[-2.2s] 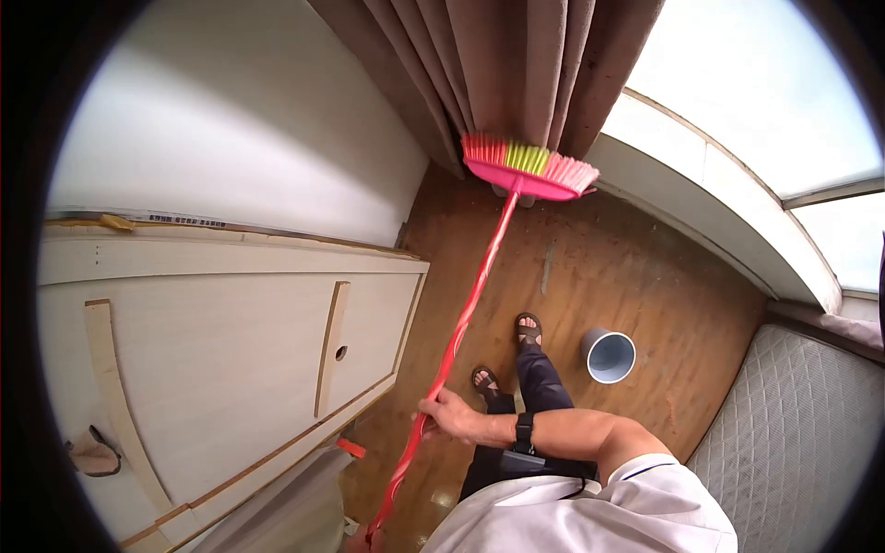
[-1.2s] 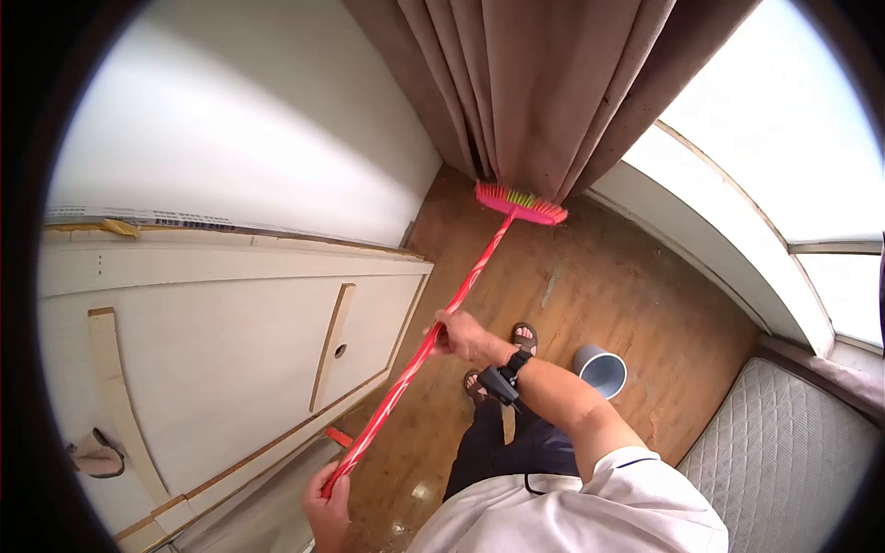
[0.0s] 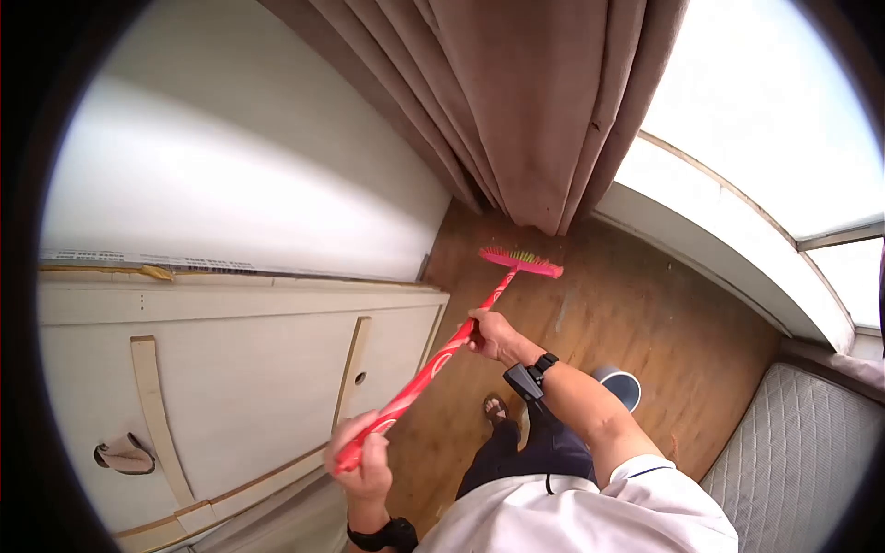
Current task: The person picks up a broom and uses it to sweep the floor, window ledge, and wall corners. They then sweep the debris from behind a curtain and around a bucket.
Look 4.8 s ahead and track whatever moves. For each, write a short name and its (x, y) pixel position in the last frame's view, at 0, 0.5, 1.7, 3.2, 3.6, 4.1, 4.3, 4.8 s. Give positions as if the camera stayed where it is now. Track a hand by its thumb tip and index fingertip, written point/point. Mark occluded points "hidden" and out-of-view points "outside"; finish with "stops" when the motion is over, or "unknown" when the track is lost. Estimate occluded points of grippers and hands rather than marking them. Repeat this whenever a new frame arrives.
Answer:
pink broom with red striped handle: (477, 318) (484, 290) (449, 328) (449, 356) (457, 339) (455, 339) (460, 361) (455, 343)
left hand: (372, 436)/(370, 418) (401, 395)/(403, 384) (390, 478)/(386, 478) (405, 487)/(398, 490) (403, 498)/(398, 501) (399, 494)/(395, 497) (400, 486)/(393, 490) (408, 472)/(402, 480)
right hand: (471, 310)/(460, 323) (488, 269)/(479, 282) (401, 401)/(398, 402) (447, 370)/(449, 379) (432, 390)/(436, 397) (433, 381)/(434, 390) (450, 382)/(450, 397) (452, 361)/(453, 373)

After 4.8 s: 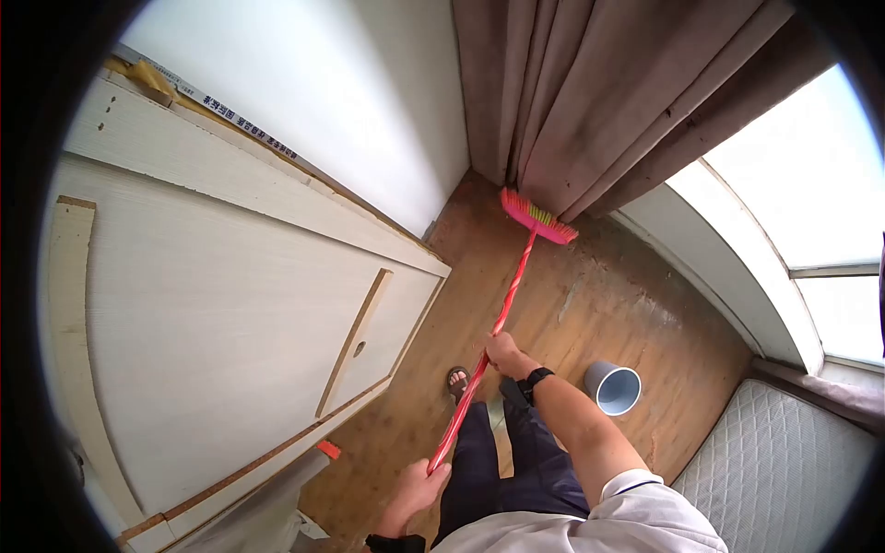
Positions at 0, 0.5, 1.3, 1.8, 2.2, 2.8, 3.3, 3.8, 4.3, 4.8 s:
pink broom with red striped handle: (503, 312) (531, 334) (572, 305) (609, 329) (599, 294) (657, 341) (585, 322) (579, 313) (543, 339) (536, 270)
left hand: (444, 469)/(432, 480) (438, 480)/(422, 484) (528, 397)/(522, 410) (523, 431)/(507, 436) (528, 413)/(520, 425) (595, 377)/(581, 374) (526, 420)/(514, 423) (536, 399)/(525, 403) (483, 478)/(471, 484) (501, 361)/(493, 369)
right hand: (484, 335)/(483, 350) (499, 366)/(493, 376) (537, 337)/(529, 348) (559, 368)/(549, 373) (557, 338)/(551, 349) (624, 347)/(620, 348) (541, 364)/(536, 366) (541, 344)/(536, 350) (495, 404)/(493, 416) (509, 295)/(506, 303)

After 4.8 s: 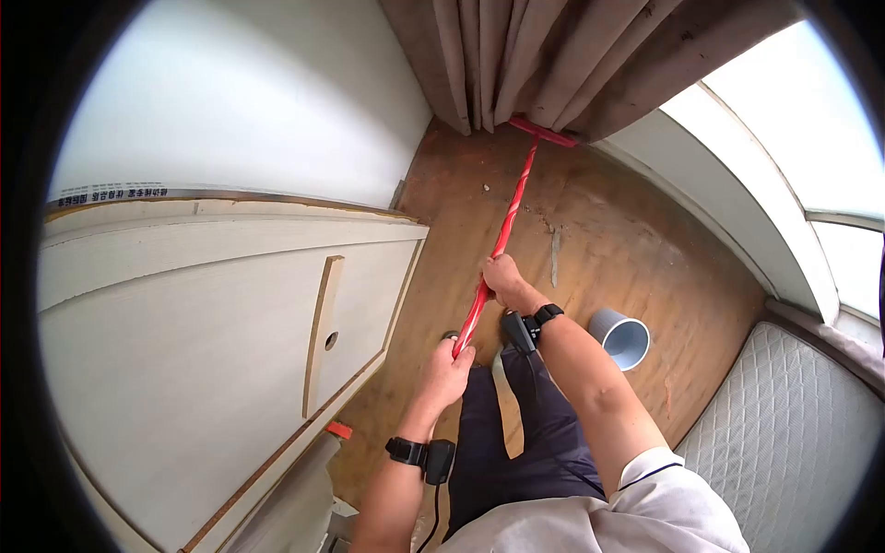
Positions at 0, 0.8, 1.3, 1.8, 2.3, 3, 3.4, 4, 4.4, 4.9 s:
pink broom with red striped handle: (506, 229) (448, 277) (427, 212) (404, 198) (417, 214) (414, 208) (448, 290) (527, 285) (517, 251) (532, 155)
left hand: (471, 351)/(464, 359) (424, 441)/(416, 449) (386, 331)/(376, 339) (369, 308)/(368, 323) (384, 337)/(376, 347) (388, 326)/(387, 339) (447, 456)/(444, 468) (472, 430)/(476, 433) (486, 419)/(486, 421) (505, 416)/(504, 420)
right hand: (481, 261)/(479, 271) (430, 353)/(433, 355) (409, 245)/(409, 255) (394, 244)/(399, 245) (403, 253)/(404, 264) (406, 265)/(412, 267) (438, 363)/(446, 371) (577, 357)/(587, 349) (551, 302)/(565, 304) (592, 193)/(601, 195)

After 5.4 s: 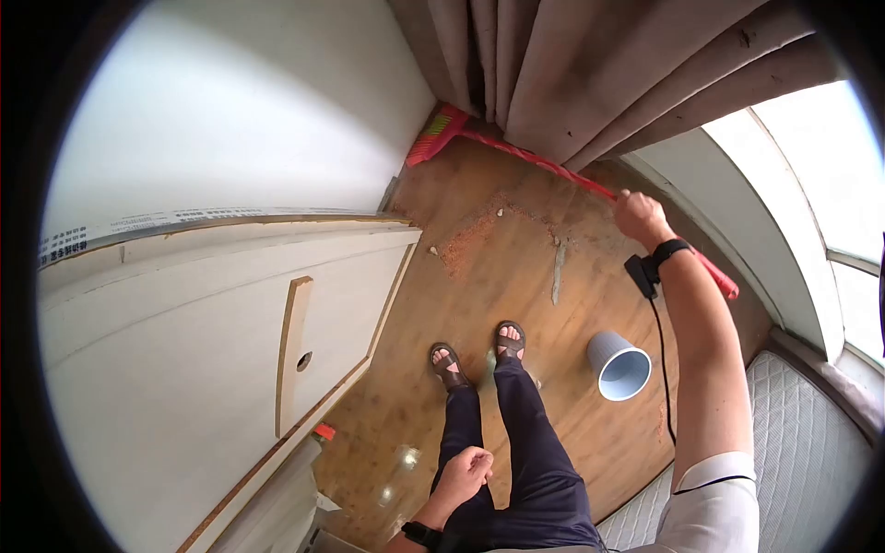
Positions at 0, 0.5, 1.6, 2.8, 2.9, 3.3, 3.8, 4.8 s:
pink broom with red striped handle: (573, 177) (593, 292) (539, 428) (496, 529) (494, 539) outside outside outside
left hand: (490, 458)/(489, 461) (492, 459)/(490, 460) (356, 475)/(357, 474) (406, 514)/(399, 506) (414, 516)/(407, 509) (417, 487)/(407, 484) (474, 491)/(461, 482) (651, 537)/(647, 531)
right hand: (614, 203)/(626, 208) (626, 388)/(631, 399) (542, 515)/(534, 525) outside outside outside outside outside

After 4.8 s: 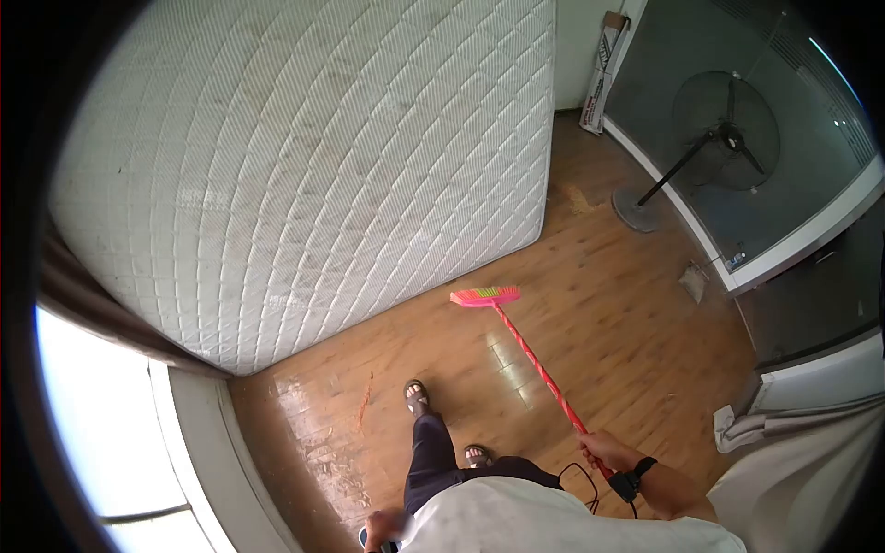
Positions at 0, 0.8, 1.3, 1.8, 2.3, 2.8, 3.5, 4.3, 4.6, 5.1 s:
pink broom with red striped handle: (542, 371) (587, 306) (621, 274) (626, 267) (639, 248) (648, 234) (640, 169) (623, 179) (637, 195) (595, 145)
left hand: (394, 510)/(396, 517) (393, 318)/(391, 325) (424, 269)/(422, 275) (479, 205)/(476, 210) (540, 155)/(537, 159) (573, 148)/(567, 150) (607, 139)/(605, 144) (591, 136)/(590, 140) (590, 133)/(589, 137) (588, 120)/(587, 124)
right hand: (578, 435)/(583, 448) (570, 363)/(567, 373) (606, 319)/(605, 327) (611, 306)/(609, 310) (618, 276)/(614, 275) (647, 257)/(640, 269) (660, 198)/(660, 209) (662, 205)/(664, 215) (681, 217)/(687, 229) (632, 165)/(638, 175)

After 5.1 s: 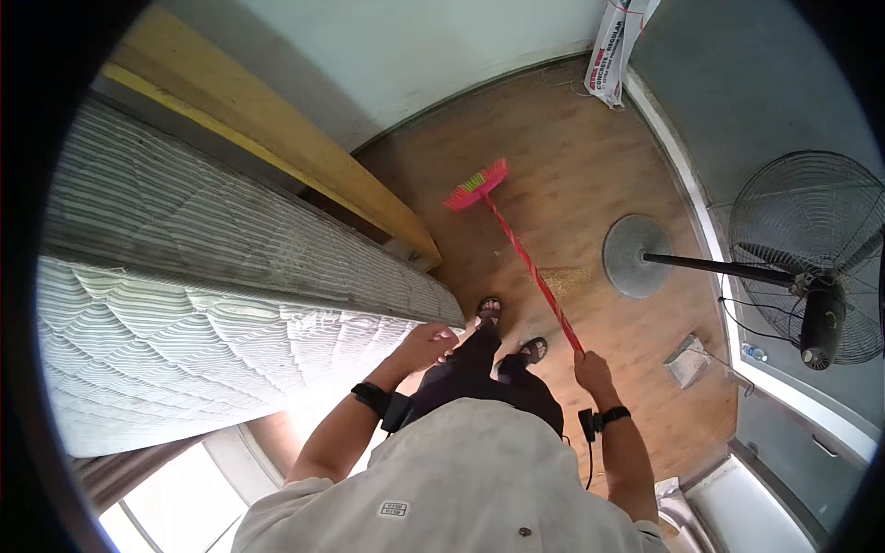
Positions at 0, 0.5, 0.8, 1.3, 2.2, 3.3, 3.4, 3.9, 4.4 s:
pink broom with red striped handle: (532, 270) (564, 306) (587, 363) (588, 393) (538, 480) (372, 511) (374, 518) outside outside
left hand: (455, 341)/(453, 346) (442, 346)/(441, 350) (459, 334)/(458, 338) (518, 325)/(520, 326) (637, 378)/(632, 372) outside outside outside outside
right hand: (578, 352)/(585, 364) (614, 390)/(620, 402) (607, 452)/(606, 463) (559, 474)/(548, 481) (464, 484)/(442, 472) (377, 494)/(377, 492) (381, 508)/(381, 506) (398, 552)/(402, 550) (391, 552)/outside

